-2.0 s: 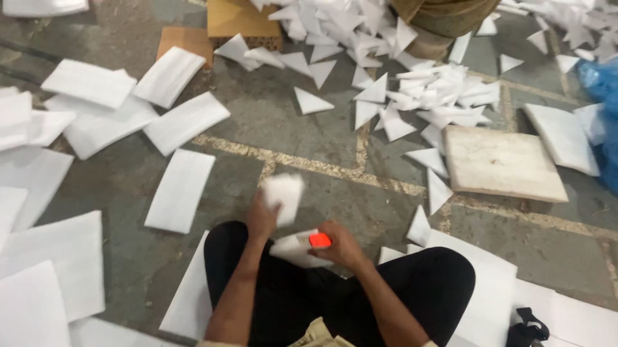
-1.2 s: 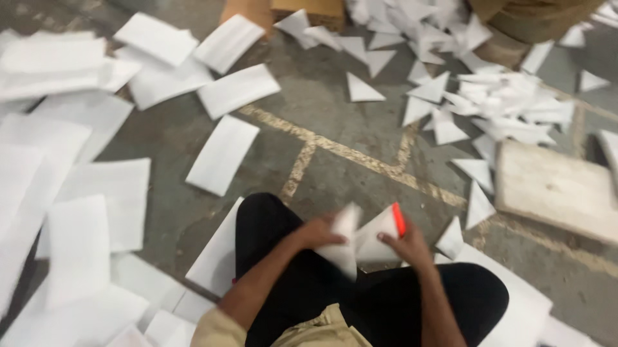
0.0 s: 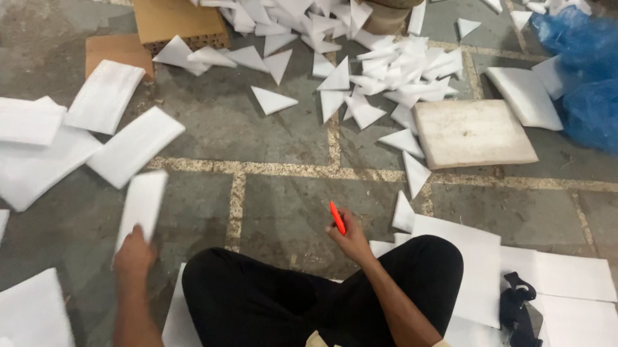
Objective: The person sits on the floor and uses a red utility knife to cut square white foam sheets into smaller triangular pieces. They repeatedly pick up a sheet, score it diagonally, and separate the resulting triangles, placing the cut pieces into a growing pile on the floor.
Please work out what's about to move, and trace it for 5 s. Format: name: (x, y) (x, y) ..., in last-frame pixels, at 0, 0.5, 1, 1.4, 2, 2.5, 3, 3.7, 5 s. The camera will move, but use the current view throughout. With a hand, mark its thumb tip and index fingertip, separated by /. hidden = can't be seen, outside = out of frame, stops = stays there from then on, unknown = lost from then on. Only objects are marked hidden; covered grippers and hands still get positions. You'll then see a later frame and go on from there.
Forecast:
red utility knife: (337, 218) (311, 220) (272, 188) (270, 185) (295, 228) (266, 190) (307, 249) (275, 184) (321, 220)
small rectangular white foam sheet: (141, 212) (275, 205) (272, 191) (271, 191) (279, 192) (277, 179) (280, 180) (296, 206) (302, 218)
left hand: (154, 241)/(138, 228) (266, 210)/(251, 185) (268, 212)/(259, 188) (268, 210)/(256, 186) (268, 211)/(256, 190) (262, 208)/(259, 194) (271, 211)/(267, 200) (265, 204)/(265, 195) (307, 218)/(295, 205)
right hand: (329, 229)/(333, 214) (316, 236)/(317, 212) (279, 208)/(275, 187) (277, 202)/(272, 182) (305, 248)/(297, 225) (277, 208)/(269, 188) (320, 270)/(311, 245) (282, 205)/(279, 182) (321, 215)/(309, 220)

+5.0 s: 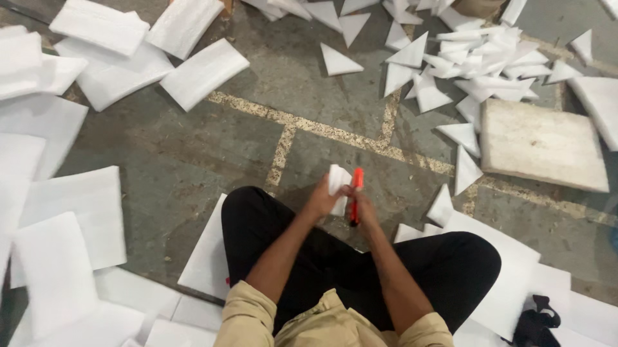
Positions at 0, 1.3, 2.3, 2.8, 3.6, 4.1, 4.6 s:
red utility knife: (356, 195) (418, 94) (361, 189) (322, 135) (341, 206) (343, 193) (324, 119)
small rectangular white foam sheet: (339, 188) (375, 40) hidden hidden hidden hidden hidden
square white foam sheet: (77, 214) (77, 214) (309, 161) (323, 158) (323, 150) (329, 162) (327, 157)
left hand: (345, 188)/(336, 174) (159, 188)/(110, 182) (302, 197)/(300, 174) (307, 188)/(306, 142) (308, 179)/(306, 133) (316, 182)/(311, 155) (320, 183)/(307, 144)
right hand: (357, 190)/(345, 192) (413, 86)/(411, 93) (361, 193)/(359, 189) (325, 159)/(327, 135) (346, 224)/(340, 204) (346, 213)/(347, 187) (327, 138)/(326, 116)

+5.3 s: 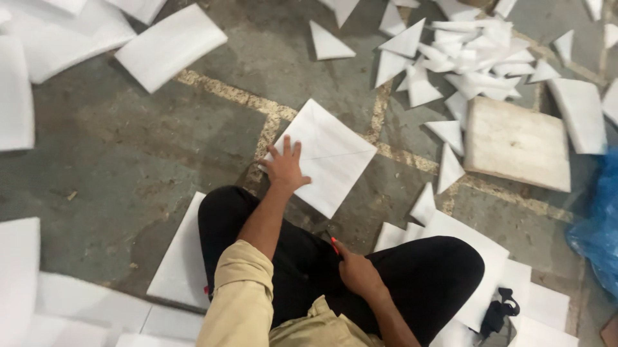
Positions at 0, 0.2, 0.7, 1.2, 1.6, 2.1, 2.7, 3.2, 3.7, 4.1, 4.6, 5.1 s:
red utility knife: (335, 245) (389, 174) (330, 155) (315, 127) (320, 156) (332, 208) (320, 127) (332, 222) (372, 177) (354, 181) (345, 184) (338, 235)
square white foam sheet: (320, 159) (320, 147) (315, 150) (316, 152) (316, 150) (318, 153) (319, 155) (317, 152) (323, 172) (327, 178) (319, 194) (318, 259)
left hand: (310, 182)/(297, 141) (311, 176)/(294, 147) (308, 183)/(296, 137) (309, 183)/(298, 137) (310, 180)/(297, 136) (309, 178)/(300, 166) (306, 166)/(303, 136) (311, 174)/(304, 137) (295, 174)/(273, 152) (322, 172)/(303, 156) (306, 176)/(297, 161) (318, 249)/(318, 224)
right hand: (344, 259)/(337, 235) (398, 181)/(394, 164) (333, 176)/(335, 150) (317, 149)/(318, 126) (328, 177)/(324, 153) (337, 233)/(339, 204) (322, 149)/(323, 124) (336, 243)/(335, 217) (360, 181)/(369, 178) (344, 177)/(337, 181) (331, 197)/(333, 188) (327, 261)/(339, 218)

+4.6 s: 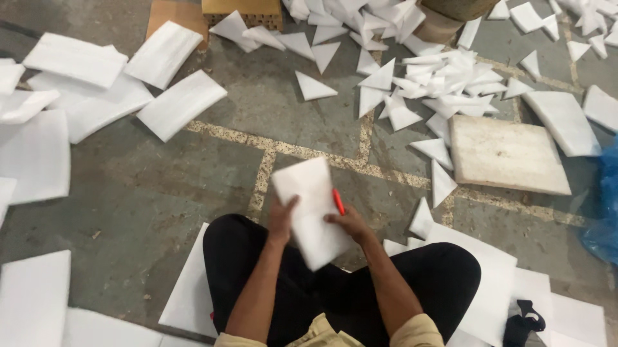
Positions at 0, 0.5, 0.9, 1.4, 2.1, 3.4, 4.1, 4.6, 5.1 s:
red utility knife: (338, 203) (330, 243) (365, 220) (369, 215) (359, 193) (303, 201) (308, 198) stops
square white foam sheet: (312, 212) (312, 266) (320, 234) (323, 258) hidden hidden hidden hidden hidden
square white foam sheet: hidden hidden hidden hidden outside (185, 152) (294, 102) stops
rectangular white foam sheet: (34, 301) (34, 301) (34, 301) (34, 301) (34, 301) outside (24, 229) (24, 229) hidden
left hand: (299, 198)/(291, 186) (316, 264)/(316, 242) (300, 231)/(276, 210) (340, 255)/(340, 219) (146, 301)/(109, 286) (181, 228)/(140, 210) outside/(146, 326) (46, 331)/outside (5, 160)/outside
right hand: (326, 216)/(328, 210) (322, 269)/(328, 226) (343, 236)/(359, 212) (366, 217)/(367, 210) (355, 200)/(351, 198) (300, 210)/(307, 204) (303, 205)/(311, 202) stops

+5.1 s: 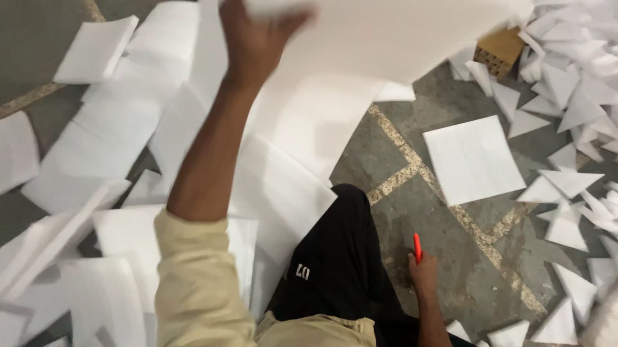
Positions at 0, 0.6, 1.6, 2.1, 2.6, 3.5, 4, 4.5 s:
red utility knife: (417, 248) (425, 272) stops
long segmented white foam strip: (338, 77) (377, 141) (494, 176) (501, 126) (547, 184) outside (537, 231) (562, 251)
left hand: (300, 62)/(280, 27) (344, 178)/(348, 153) outside unknown
right hand: (407, 248)/(417, 251) (403, 217)/(454, 192) outside outside (587, 296)/(574, 253) outside/(606, 340) (489, 287)/(507, 268) (556, 312)/(550, 293)

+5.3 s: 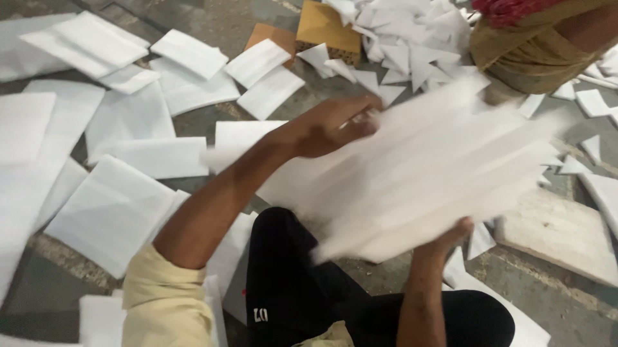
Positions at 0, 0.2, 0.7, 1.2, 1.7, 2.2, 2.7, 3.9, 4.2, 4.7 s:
red utility knife: (362, 247) (362, 247) (362, 247) (362, 247) (362, 247) (362, 247) (355, 237) (461, 222) (434, 220) (476, 218)
square white foam sheet: (369, 132) (369, 132) (369, 132) (369, 132) (369, 132) (369, 132) (372, 126) (418, 200) (397, 219) (306, 136)
long segmented white foam strip: (415, 173) (428, 171) (394, 246) (277, 243) (376, 224) (189, 178) stops
left hand: (373, 132)/(375, 112) (324, 188)/(327, 164) (213, 151)/(207, 136) (223, 170)/(231, 166) (34, 249)/(17, 248) (83, 235)/(68, 230) (379, 186)/(371, 154) (343, 197)/(344, 186) (352, 196)/(353, 198) (289, 167)/(275, 165)
right hand: (461, 215)/(450, 189) (472, 218)/(463, 191) (419, 220)/(414, 188) (342, 264)/(337, 233) (408, 252)/(398, 236) (309, 237)/(315, 217) (360, 256)/(363, 246) (437, 225)/(437, 221) (420, 225)/(412, 232) (454, 218)/(454, 217)

